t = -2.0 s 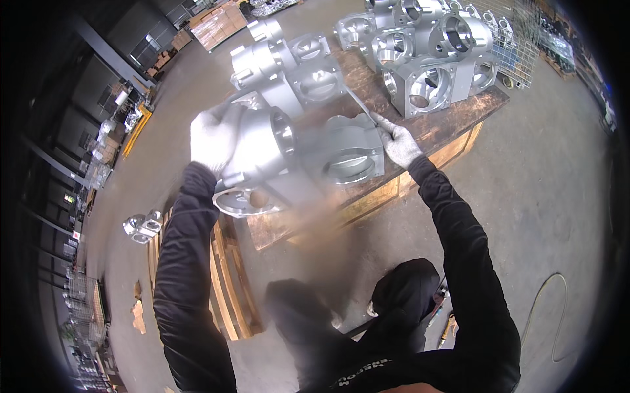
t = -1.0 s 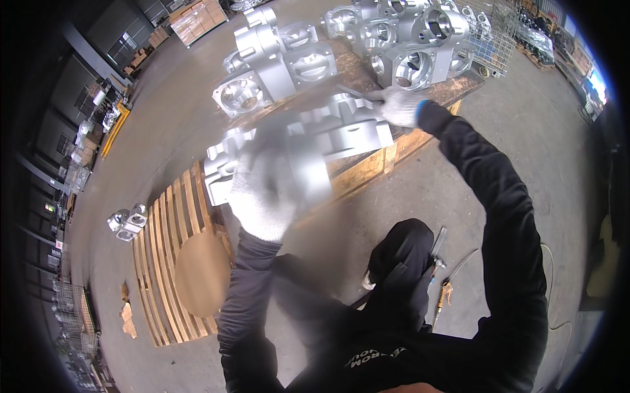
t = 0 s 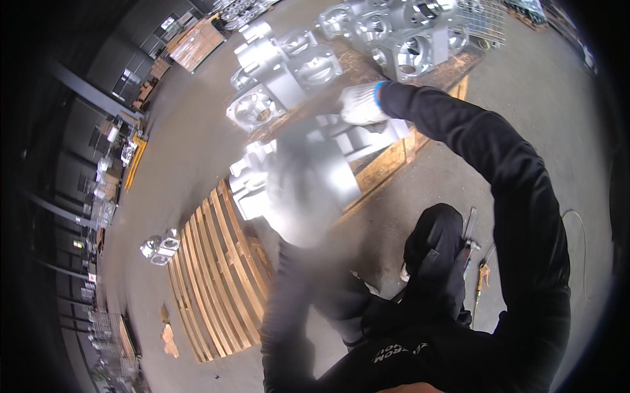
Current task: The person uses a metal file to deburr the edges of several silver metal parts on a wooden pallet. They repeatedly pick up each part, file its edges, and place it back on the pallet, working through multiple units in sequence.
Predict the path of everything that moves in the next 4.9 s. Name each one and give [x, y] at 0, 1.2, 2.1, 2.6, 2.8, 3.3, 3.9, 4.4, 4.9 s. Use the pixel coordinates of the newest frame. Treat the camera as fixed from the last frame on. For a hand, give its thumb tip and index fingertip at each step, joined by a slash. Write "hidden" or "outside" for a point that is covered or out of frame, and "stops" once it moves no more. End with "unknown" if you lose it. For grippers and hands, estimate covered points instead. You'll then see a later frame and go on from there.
silver metal casting with round bores: [315, 160] [311, 130] [310, 127] [303, 128] [297, 129] [298, 130] [304, 130] [308, 119] [323, 125]
metal hand file: hidden [316, 116] [316, 107] [300, 87] [316, 93] [286, 77] [299, 83] [302, 83] [317, 108]
left hand: [307, 167]/[301, 154] [256, 85]/[255, 89] [254, 86]/[256, 89] [262, 83]/[263, 88] [261, 84]/[263, 89] [242, 75]/[249, 78] [244, 74]/[243, 73] [267, 68]/[256, 72] [310, 83]/[295, 72]
right hand: [348, 119]/[344, 119] [318, 134]/[311, 126] [329, 121]/[321, 117] [325, 104]/[313, 99] [335, 104]/[322, 95] [322, 98]/[307, 86] [328, 117]/[315, 94] [310, 147]/[315, 117] [305, 146]/[327, 125]

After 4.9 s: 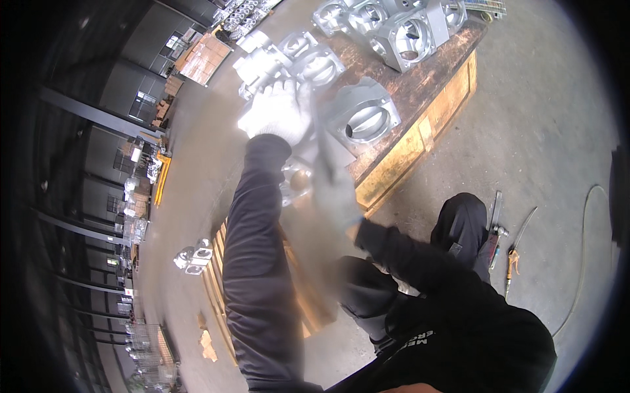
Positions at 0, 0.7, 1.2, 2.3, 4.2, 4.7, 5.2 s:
silver metal casting with round bores: [325, 128] [312, 126] [304, 129] [297, 144] [311, 193] stops
metal hand file: [316, 113] [316, 114] [290, 87] [299, 79] [306, 222] [300, 239] [304, 241]
left hand: [304, 89]/[289, 80] [279, 62]/[284, 61] [246, 91]/[240, 80] [258, 136]/[276, 130] [355, 228]/[351, 223] stops
right hand: [308, 153]/[330, 127] [325, 130]/[318, 125] [319, 105]/[306, 97] [349, 120]/[341, 86] [330, 191]/[318, 199] [326, 211]/[310, 217] [318, 226]/[314, 216]

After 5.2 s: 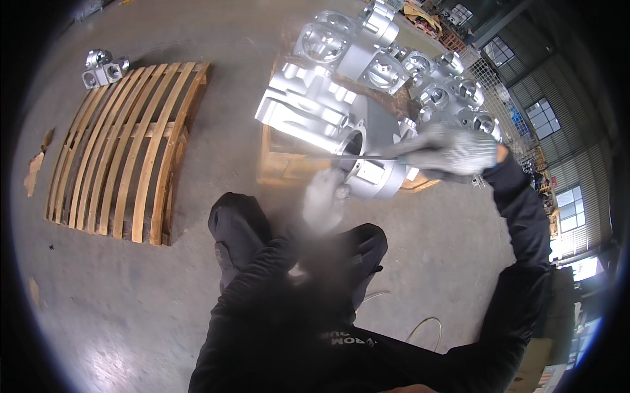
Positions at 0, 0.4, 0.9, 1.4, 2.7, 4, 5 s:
silver metal casting with round bores: [340, 130] [342, 127] [350, 125] [354, 118] [360, 102] [359, 108] [374, 106]
metal hand file: [345, 157] [367, 150] [352, 136] [368, 115] [377, 45] [386, 72] [404, 76]
left hand: [340, 187]/[343, 178] [343, 186]/[340, 163] [347, 168]/[347, 156] [355, 152]/[353, 146] [380, 67]/[375, 72] [287, 102]/[286, 77] [366, 42]/[359, 38]
right hand: [397, 163]/[374, 151] [408, 163]/[387, 144] [408, 144]/[392, 131] [416, 135]/[400, 119] [396, 64]/[394, 56] [429, 86]/[415, 79] [435, 99]/[421, 86]

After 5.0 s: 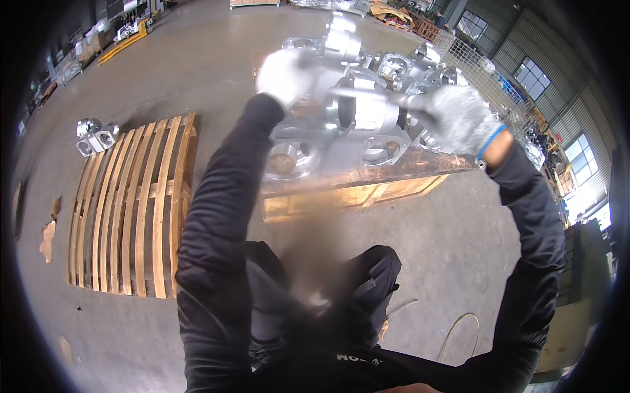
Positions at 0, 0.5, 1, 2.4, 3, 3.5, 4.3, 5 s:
metal hand file: [369, 95] [339, 81] [357, 104] [347, 129] [337, 134] [356, 153] [322, 128] [333, 131]
left hand: [324, 69]/[316, 67] [288, 147]/[278, 122] [278, 147]/[280, 120] [287, 158]/[284, 134] [274, 160]/[281, 131] [275, 162]/[280, 133] [275, 161]/[280, 132] [280, 163]/[284, 130]
right hand: [408, 111]/[389, 100] [383, 100]/[370, 90] [391, 123]/[383, 109] [400, 166]/[379, 149] [382, 176]/[365, 158] [377, 176]/[362, 156] [342, 176]/[342, 160] [339, 179]/[342, 160]

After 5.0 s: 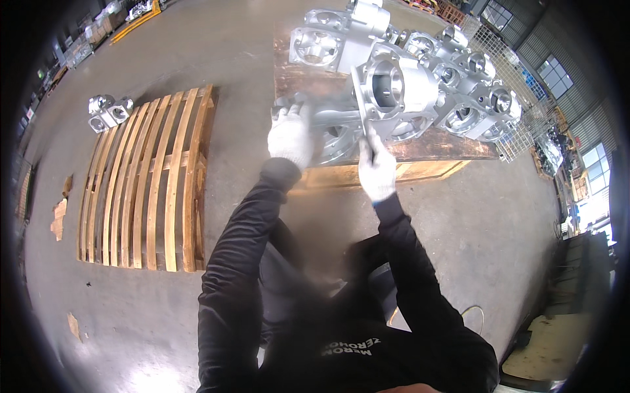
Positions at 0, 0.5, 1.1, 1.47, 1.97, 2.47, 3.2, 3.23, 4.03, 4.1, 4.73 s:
silver metal casting with round bores: [372, 111] [370, 113] [368, 116] [368, 114] [367, 111] [366, 113] [368, 111] [367, 110] [363, 114] stops
metal hand file: [360, 103] [357, 115] [346, 120] [331, 104] [314, 118] [295, 114] [262, 122] [258, 118] [385, 126] [383, 127] [386, 138]
left hand: [302, 134]/[308, 100] [305, 140]/[280, 99] [293, 148]/[279, 131] [297, 149]/[279, 131] [294, 145]/[278, 127] [297, 152]/[282, 125] [300, 145]/[289, 134] [302, 143]/[293, 134] [372, 109]/[377, 129] stops
right hand: [363, 154]/[368, 134] [365, 157]/[369, 139] [353, 152]/[361, 135] [341, 152]/[344, 129] [327, 152]/[326, 127] [315, 147]/[310, 124] [289, 155]/[282, 135] [288, 154]/[280, 134] [405, 155]/[393, 131] [405, 147]/[394, 132] [408, 144]/[402, 135]

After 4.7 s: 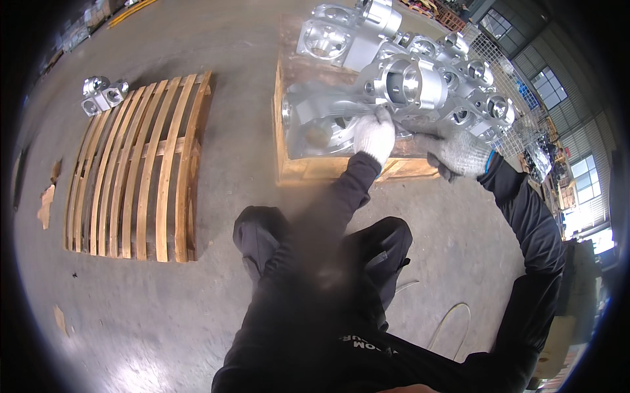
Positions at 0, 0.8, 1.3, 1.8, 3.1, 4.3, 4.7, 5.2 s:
silver metal casting with round bores: [366, 109] [368, 107] [363, 115] [364, 117] [364, 115] [357, 105] stops
metal hand file: [398, 132] [389, 106] hidden hidden [299, 83] [289, 75] [290, 81] [280, 85]
left hand: [385, 104]/[388, 124] [369, 97]/[376, 116] [297, 149]/[288, 123] [304, 159]/[285, 130] [305, 153]/[281, 127] [302, 135]/[281, 112] stops
right hand: [420, 139]/[412, 131] [419, 122]/[408, 109] [346, 75]/[356, 74] [360, 85]/[364, 85] [311, 83]/[318, 85] [306, 73]/[302, 74] [321, 79]/[313, 77] [321, 74]/[312, 70]

